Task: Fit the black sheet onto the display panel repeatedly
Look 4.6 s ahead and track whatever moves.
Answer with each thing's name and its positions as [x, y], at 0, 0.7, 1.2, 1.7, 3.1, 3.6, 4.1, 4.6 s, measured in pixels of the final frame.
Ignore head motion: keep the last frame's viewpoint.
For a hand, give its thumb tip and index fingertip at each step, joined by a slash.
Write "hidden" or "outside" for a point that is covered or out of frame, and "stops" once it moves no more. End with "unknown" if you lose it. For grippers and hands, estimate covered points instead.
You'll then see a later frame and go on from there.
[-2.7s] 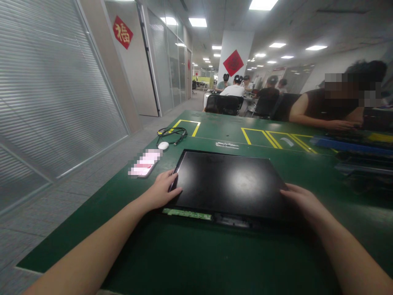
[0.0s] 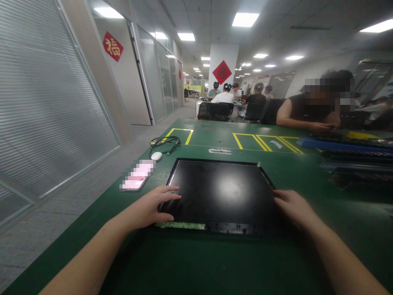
display panel frame with green circuit board: [219, 197] [219, 197] [220, 196] [218, 191] stops
left hand: [171, 217]/[182, 198] [170, 215]/[183, 199] [167, 196]/[167, 187] [166, 186]/[170, 180] [168, 189]/[167, 178] [168, 192]/[167, 178] [168, 190]/[167, 178] [173, 192]/[169, 176]

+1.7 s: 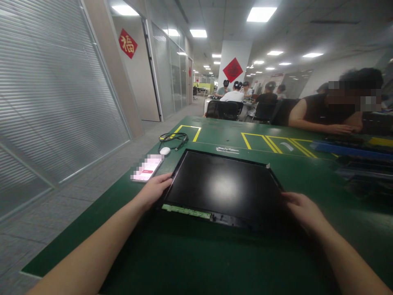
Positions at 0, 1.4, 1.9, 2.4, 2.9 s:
left hand: [174, 180]/[178, 175] [175, 183]/[175, 172] [176, 185]/[174, 173] [176, 184]/[174, 173] [180, 186]/[177, 171]

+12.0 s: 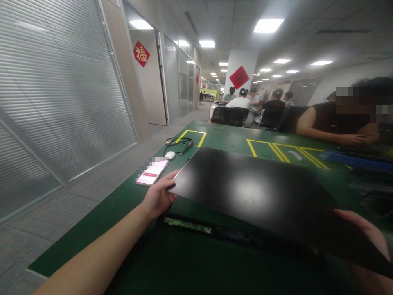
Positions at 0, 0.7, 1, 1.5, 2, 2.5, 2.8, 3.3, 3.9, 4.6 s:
black glossy sheet: [253, 193] [227, 184] [218, 178] [224, 179] [227, 184] [229, 185] [229, 185] [229, 187] stops
left hand: [176, 182]/[185, 171] [165, 172]/[173, 163] [163, 171]/[170, 162] [175, 180]/[178, 168] [181, 184]/[181, 173] [183, 185]/[181, 174] [181, 184]/[181, 176] [182, 181]/[184, 174] [181, 184]/[184, 176] [181, 185]/[183, 178]

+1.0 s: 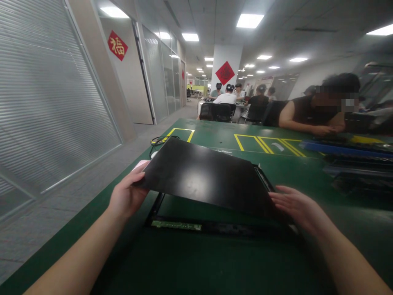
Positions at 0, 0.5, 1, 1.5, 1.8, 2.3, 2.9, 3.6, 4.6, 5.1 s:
black glossy sheet: [206, 175] [212, 176] [215, 180] [217, 180] [217, 181] [217, 183] stops
left hand: [146, 173]/[154, 162] [160, 181]/[163, 168] [167, 185]/[166, 173] [169, 186]/[167, 175] [166, 184]/[167, 177] [169, 182]/[171, 174] [168, 184]/[171, 176] [168, 185]/[170, 178] [169, 187]/[171, 178] [170, 187]/[173, 175]
right hand: [282, 195]/[277, 188] [282, 194]/[284, 192] [285, 193]/[288, 194] [282, 195]/[283, 195] [279, 198]/[280, 196] [278, 198]/[278, 197] stops

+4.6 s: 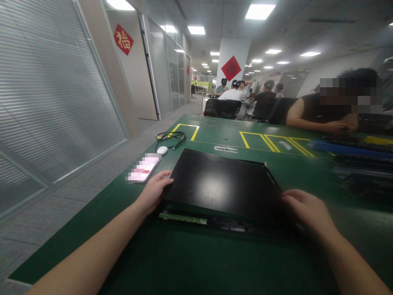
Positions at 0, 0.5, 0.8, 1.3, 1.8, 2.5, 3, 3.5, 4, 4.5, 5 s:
left hand: [175, 181]/[177, 172] [176, 182]/[179, 170] [176, 182]/[179, 170] [176, 182]/[178, 171] [175, 182]/[178, 171] [175, 182]/[178, 171] [174, 179]/[177, 169] [174, 183]/[176, 176] [177, 188]/[175, 181] [177, 187]/[176, 184] [177, 191]/[176, 182]

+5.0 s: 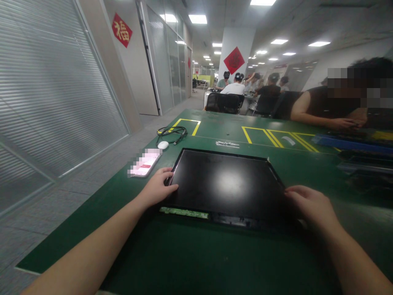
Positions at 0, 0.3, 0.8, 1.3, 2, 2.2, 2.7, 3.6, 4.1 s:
left hand: [178, 186]/[177, 177] [179, 184]/[178, 179] [180, 185]/[178, 179] [180, 185]/[177, 179] [174, 181]/[176, 178] [178, 182]/[179, 174] [175, 204]/[187, 184] [173, 204]/[186, 190] [173, 204]/[187, 191]
right hand: [288, 192]/[286, 194] [288, 192]/[286, 194] [289, 192]/[286, 194] [289, 192]/[286, 194] [288, 192]/[285, 194] [289, 193]/[286, 194] [287, 191]/[283, 192] [276, 197]/[269, 188] [276, 197]/[269, 188]

